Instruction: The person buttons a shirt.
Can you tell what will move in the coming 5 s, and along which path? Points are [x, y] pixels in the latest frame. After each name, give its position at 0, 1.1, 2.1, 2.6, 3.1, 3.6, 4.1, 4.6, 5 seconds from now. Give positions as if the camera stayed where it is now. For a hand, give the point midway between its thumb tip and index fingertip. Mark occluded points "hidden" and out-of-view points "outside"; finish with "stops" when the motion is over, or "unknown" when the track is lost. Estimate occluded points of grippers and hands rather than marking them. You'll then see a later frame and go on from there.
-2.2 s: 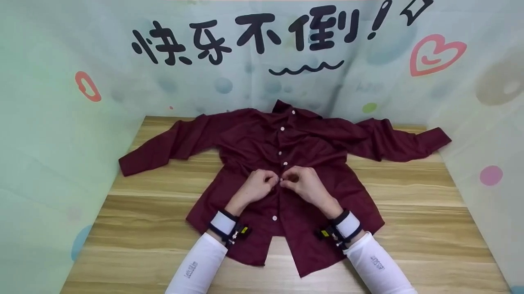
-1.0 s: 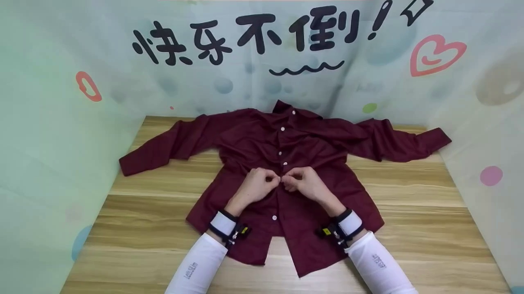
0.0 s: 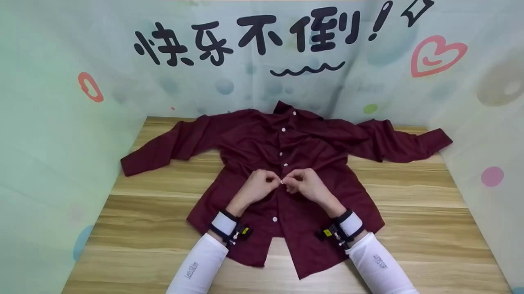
left hand: [278, 176] [271, 184] [273, 194] [268, 184] [268, 176] [268, 174] [275, 173] stops
right hand: [282, 177] [287, 174] [291, 161] [295, 159] [282, 180] [278, 181] [279, 175] stops

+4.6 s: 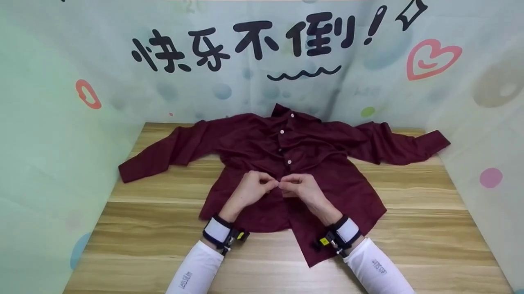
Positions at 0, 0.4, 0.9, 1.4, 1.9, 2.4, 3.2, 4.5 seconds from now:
left hand: [276, 177] [274, 179] [268, 182] [267, 183] [271, 184] [276, 184] stops
right hand: [277, 178] [277, 179] [285, 195] [289, 205] [289, 193] [287, 185] [285, 180] [279, 184]

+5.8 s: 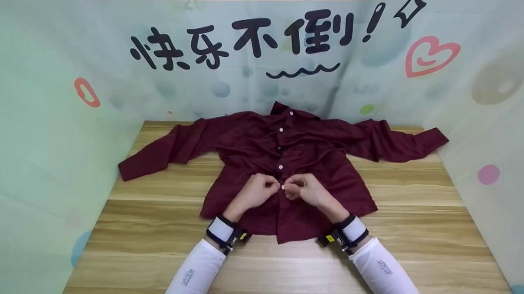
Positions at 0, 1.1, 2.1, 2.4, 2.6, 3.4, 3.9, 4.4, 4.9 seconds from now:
maroon button-up shirt: [282, 163] [282, 163] [284, 174] [285, 178] [285, 178] [288, 181] [287, 190] [290, 190] [279, 181]
left hand: [278, 181] [225, 171] [209, 195] [212, 193] [238, 178] [295, 206] [297, 227] [280, 181] [245, 167]
right hand: [282, 182] [342, 164] [366, 198] [367, 206] [349, 178] [281, 132] [275, 128] [282, 130] unknown

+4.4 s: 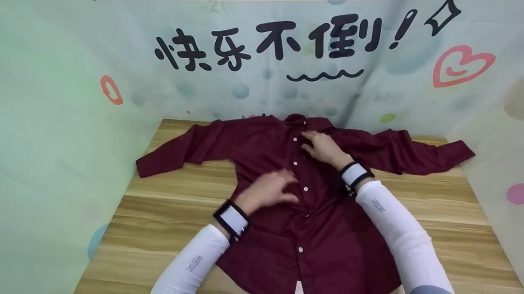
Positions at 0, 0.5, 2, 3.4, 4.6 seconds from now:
maroon button-up shirt: [305, 194] [294, 185] [297, 189] stops
left hand: [296, 186] [261, 170] [281, 173] [277, 171] [256, 186]

